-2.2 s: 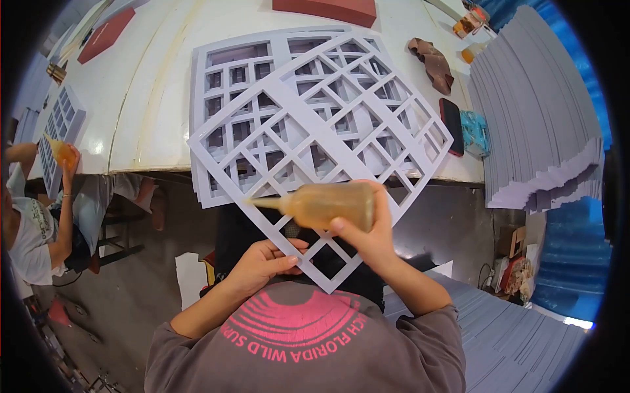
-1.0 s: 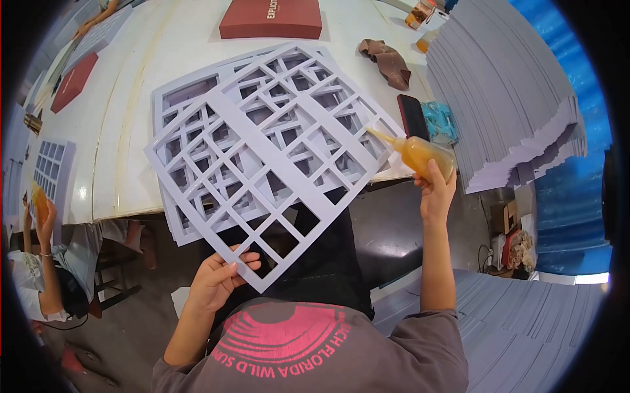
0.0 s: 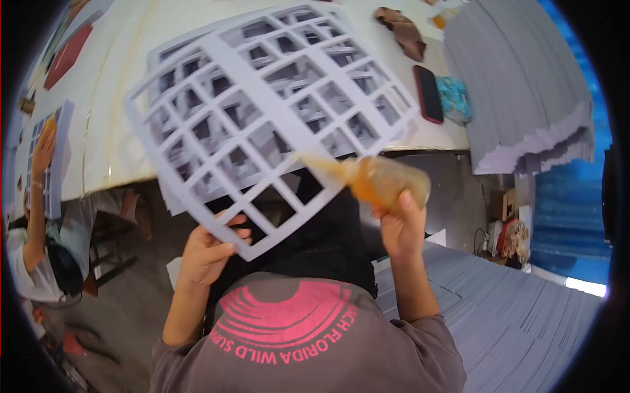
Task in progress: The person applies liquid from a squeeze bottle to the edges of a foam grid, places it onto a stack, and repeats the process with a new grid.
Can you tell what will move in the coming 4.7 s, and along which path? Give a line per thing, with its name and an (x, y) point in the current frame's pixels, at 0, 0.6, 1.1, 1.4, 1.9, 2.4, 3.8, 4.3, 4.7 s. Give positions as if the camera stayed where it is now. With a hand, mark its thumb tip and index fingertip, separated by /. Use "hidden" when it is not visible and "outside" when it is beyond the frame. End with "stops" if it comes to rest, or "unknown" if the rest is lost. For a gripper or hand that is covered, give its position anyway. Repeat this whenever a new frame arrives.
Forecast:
squeeze bottle of amber glue: (386, 183) (458, 146) (413, 194) (355, 241) (295, 125) (180, 54) (274, 42) (278, 174) (350, 46)
white foam grid sheet: (271, 113) (282, 107) (278, 115) (266, 122) (224, 127) (216, 135) (208, 146) (209, 140) (206, 131)
left hand: (234, 247)/(233, 211) (212, 230)/(219, 207) (213, 233)/(219, 205) (213, 233)/(220, 207) (160, 239)/(174, 214) (154, 248)/(163, 224) (154, 237)/(151, 210) (148, 226)/(146, 206) (131, 218)/(139, 198)
right hand: (404, 193)/(396, 176) (468, 149)/(465, 146) (422, 203)/(430, 185) (358, 257)/(379, 217) (320, 159)/(319, 99) (179, 53)/(206, 34) (280, 43)/(299, 28) (292, 174)/(293, 141) (360, 45)/(372, 42)

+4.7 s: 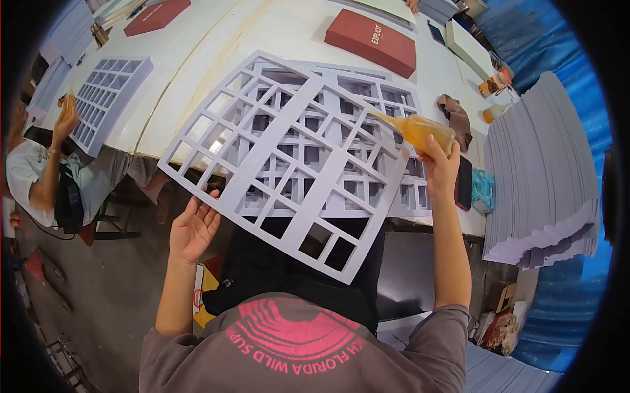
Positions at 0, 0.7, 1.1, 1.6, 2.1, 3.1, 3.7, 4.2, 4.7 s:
squeeze bottle of amber glue: (424, 134) (373, 243) (424, 149) (448, 162) (452, 174) (422, 241) (458, 185) (447, 185) (439, 178)
white foam grid sheet: (290, 157) (295, 165) (295, 161) (290, 155) (297, 153) (296, 157) (354, 84) (393, 23) (393, 23)
left hand: (190, 200)/(204, 185) (202, 205)/(209, 186) (202, 205)/(208, 184) (183, 190)/(190, 171) (189, 189)/(200, 172) (188, 188)/(196, 170) (222, 117)/(226, 93) (363, 68)/(359, 65) (260, 131)/(245, 109)
right hand: (433, 136)/(439, 134) (383, 250)/(393, 221) (432, 155)/(436, 149) (458, 166)/(454, 162) (459, 180)/(464, 175) (429, 253)/(438, 228) (471, 202)/(454, 175) (462, 199)/(445, 175) (458, 197)/(439, 175)

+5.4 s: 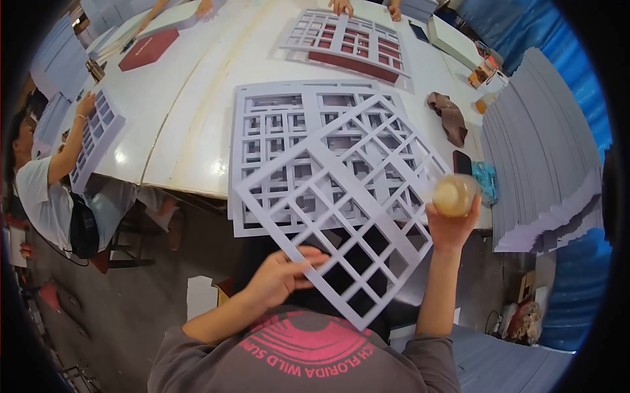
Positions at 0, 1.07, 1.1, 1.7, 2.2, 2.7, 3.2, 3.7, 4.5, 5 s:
squeeze bottle of amber glue: (455, 196) (403, 142) (406, 138) (413, 120) (406, 137) (412, 118) (374, 173) (317, 236) (455, 158) (402, 214)
white foam grid sheet: (346, 196) (355, 205) (355, 205) (358, 203) (358, 202) (359, 202) (358, 204) (355, 200) (353, 193) (350, 193)
left hand: (306, 261)/(314, 250) (320, 278)/(330, 283) (320, 278)/(330, 283) (320, 277)/(330, 282) (321, 277)/(331, 282) (320, 277)/(330, 282) (322, 286)/(330, 282) (319, 283)/(327, 270) (314, 281)/(325, 278) (320, 286)/(330, 279)
right hand: (475, 195)/(455, 175) (401, 152)/(428, 132) (404, 148)/(431, 130) (416, 120)/(427, 123) (411, 141)/(421, 139) (415, 116)/(427, 121) (381, 174)/(391, 167) (333, 236)/(337, 214) (461, 158)/(466, 161) (409, 218)/(418, 210)

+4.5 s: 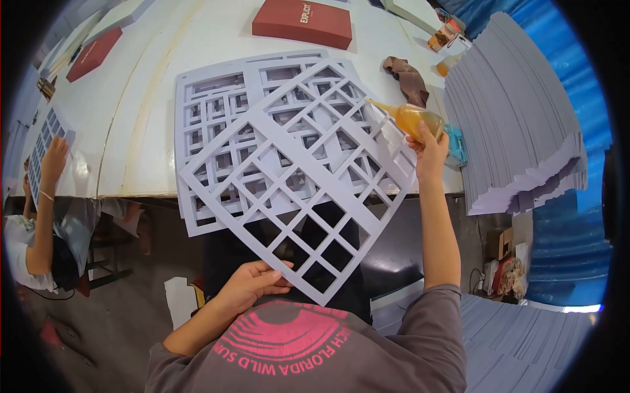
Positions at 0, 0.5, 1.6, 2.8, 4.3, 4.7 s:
squeeze bottle of amber glue: (417, 123) (361, 189) (436, 148) (420, 199) (359, 252) (341, 258)
white foam grid sheet: (310, 169) (304, 171) (295, 155) (283, 130) (286, 153) (274, 153)
left hand: (278, 272)/(290, 266) (285, 276)/(295, 266) (256, 258)/(261, 243) (235, 247)/(237, 221) (223, 231)/(231, 211) (216, 233)/(228, 213)
right hand: (423, 122)/(430, 125) (369, 193)/(380, 182) (444, 149)/(448, 152) (434, 209)/(429, 197) (366, 259)/(375, 240) (361, 275)/(356, 226)

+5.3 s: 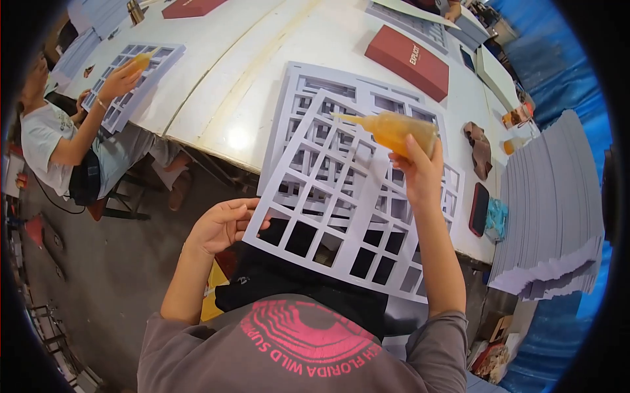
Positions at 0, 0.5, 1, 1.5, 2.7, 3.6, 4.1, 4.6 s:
squeeze bottle of amber glue: (400, 134) (372, 122) (322, 237) (443, 150) (455, 166) (444, 235) (477, 206) (429, 278)
white foam grid sheet: (364, 192) (357, 187) (357, 186) (347, 184) (333, 170) (331, 166) (334, 162) (334, 169)
left hand: (244, 206)/(262, 201) (243, 217)/(259, 206) (236, 203)/(257, 197) (239, 204)/(249, 188) (230, 193)/(237, 172) (223, 167)/(231, 148) (231, 181)/(241, 168) (236, 181)/(245, 162)
right hand: (411, 137)/(416, 130) (381, 121)/(388, 118) (339, 231)/(340, 215) (450, 150)/(450, 153) (464, 169)/(464, 171) (456, 241)/(447, 234) (483, 210)/(485, 209) (436, 282)/(440, 272)

